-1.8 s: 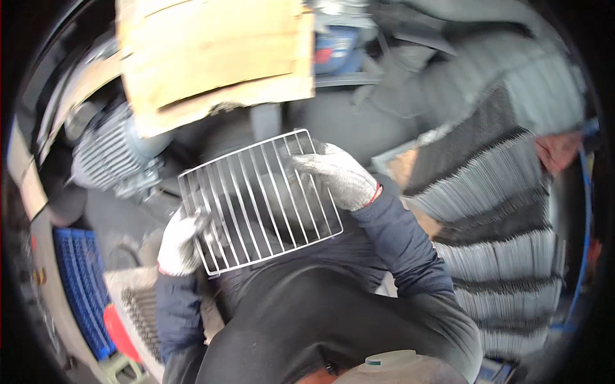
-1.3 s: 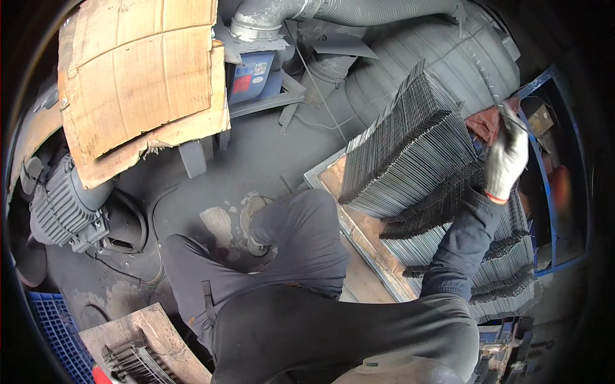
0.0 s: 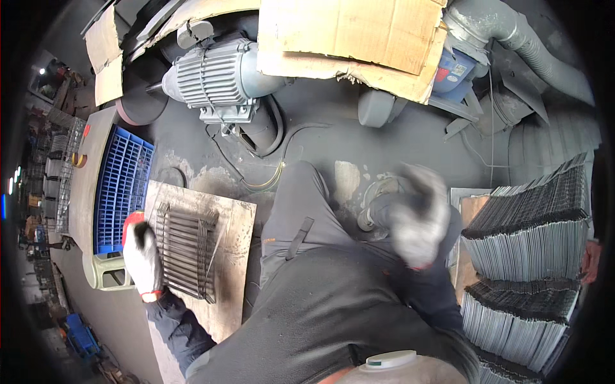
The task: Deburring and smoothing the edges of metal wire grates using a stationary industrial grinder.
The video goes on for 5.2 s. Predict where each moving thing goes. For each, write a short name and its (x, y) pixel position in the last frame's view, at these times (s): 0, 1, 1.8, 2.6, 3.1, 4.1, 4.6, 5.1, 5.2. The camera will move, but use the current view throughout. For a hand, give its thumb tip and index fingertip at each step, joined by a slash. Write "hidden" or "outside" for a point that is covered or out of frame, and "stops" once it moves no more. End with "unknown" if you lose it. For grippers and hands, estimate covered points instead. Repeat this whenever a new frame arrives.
metal wire grate: (186, 250) (362, 166) (393, 168) (348, 159) (343, 161) (381, 166) (318, 160) (352, 167) (353, 169)
left hand: (148, 228)/(147, 223) (333, 151)/(332, 152) (363, 149)/(362, 150) (324, 144)/(321, 146) (320, 144)/(319, 146) (353, 144)/(357, 149) (282, 165)/(277, 158) (310, 156)/(304, 145) (313, 158)/(306, 146)
right hand: (394, 204)/(414, 165) (397, 155)/(393, 158) (427, 157)/(423, 156) (387, 151)/(387, 147) (380, 151)/(379, 154) (418, 164)/(413, 162) (360, 159)/(359, 149) (399, 184)/(402, 169) (400, 187)/(405, 171)

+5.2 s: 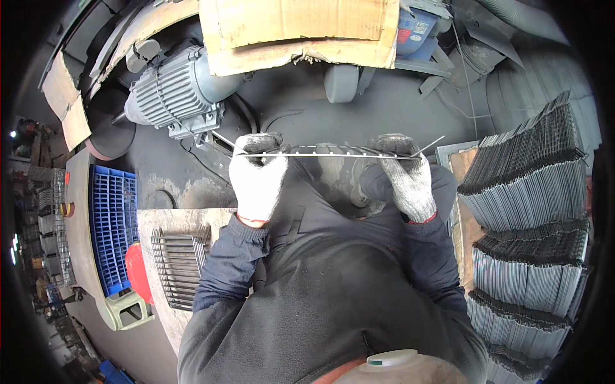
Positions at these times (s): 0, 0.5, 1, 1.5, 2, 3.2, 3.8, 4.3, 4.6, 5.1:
metal wire grate: (327, 152) (330, 153) (328, 145) (347, 127) (371, 149) (366, 138) (371, 138) (361, 143) (321, 142) (333, 142)
left hand: (283, 151)/(272, 141) (286, 151)/(271, 142) (285, 147)/(274, 141) (299, 143)/(301, 138) (344, 132)/(339, 132) (337, 123)/(331, 125) (341, 123)/(339, 123) (334, 119)/(330, 124) (290, 129)/(295, 132) (295, 132)/(299, 133)
right hand: (381, 157)/(381, 140) (381, 157)/(382, 138) (364, 159)/(376, 136) (372, 164)/(378, 143) (405, 131)/(404, 126) (394, 117)/(393, 119) (398, 117)/(396, 115) (395, 129)/(392, 121) (359, 131)/(359, 134) (363, 134)/(362, 130)

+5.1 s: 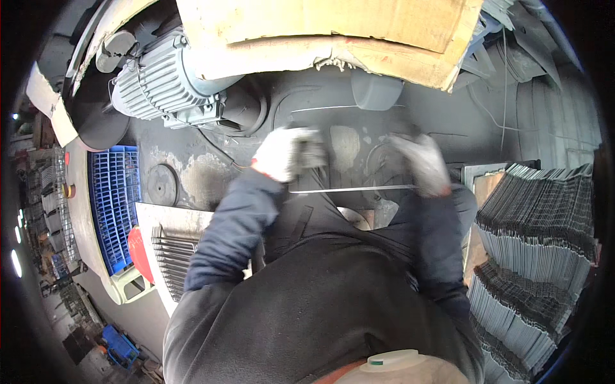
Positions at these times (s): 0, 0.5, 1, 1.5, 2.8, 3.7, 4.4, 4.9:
metal wire grate: (354, 150) (304, 179) (354, 181) (386, 142) hidden hidden hidden hidden
left hand: (310, 134)/(315, 136) (261, 182)/(253, 172) (305, 171)/(292, 158) (355, 134)/(336, 125) (335, 211)/(345, 214) (332, 199)/(336, 201) stops
right hand: (389, 145)/(389, 137) (357, 172)/(360, 154) (403, 175)/(411, 162) (418, 133)/(420, 125) unknown

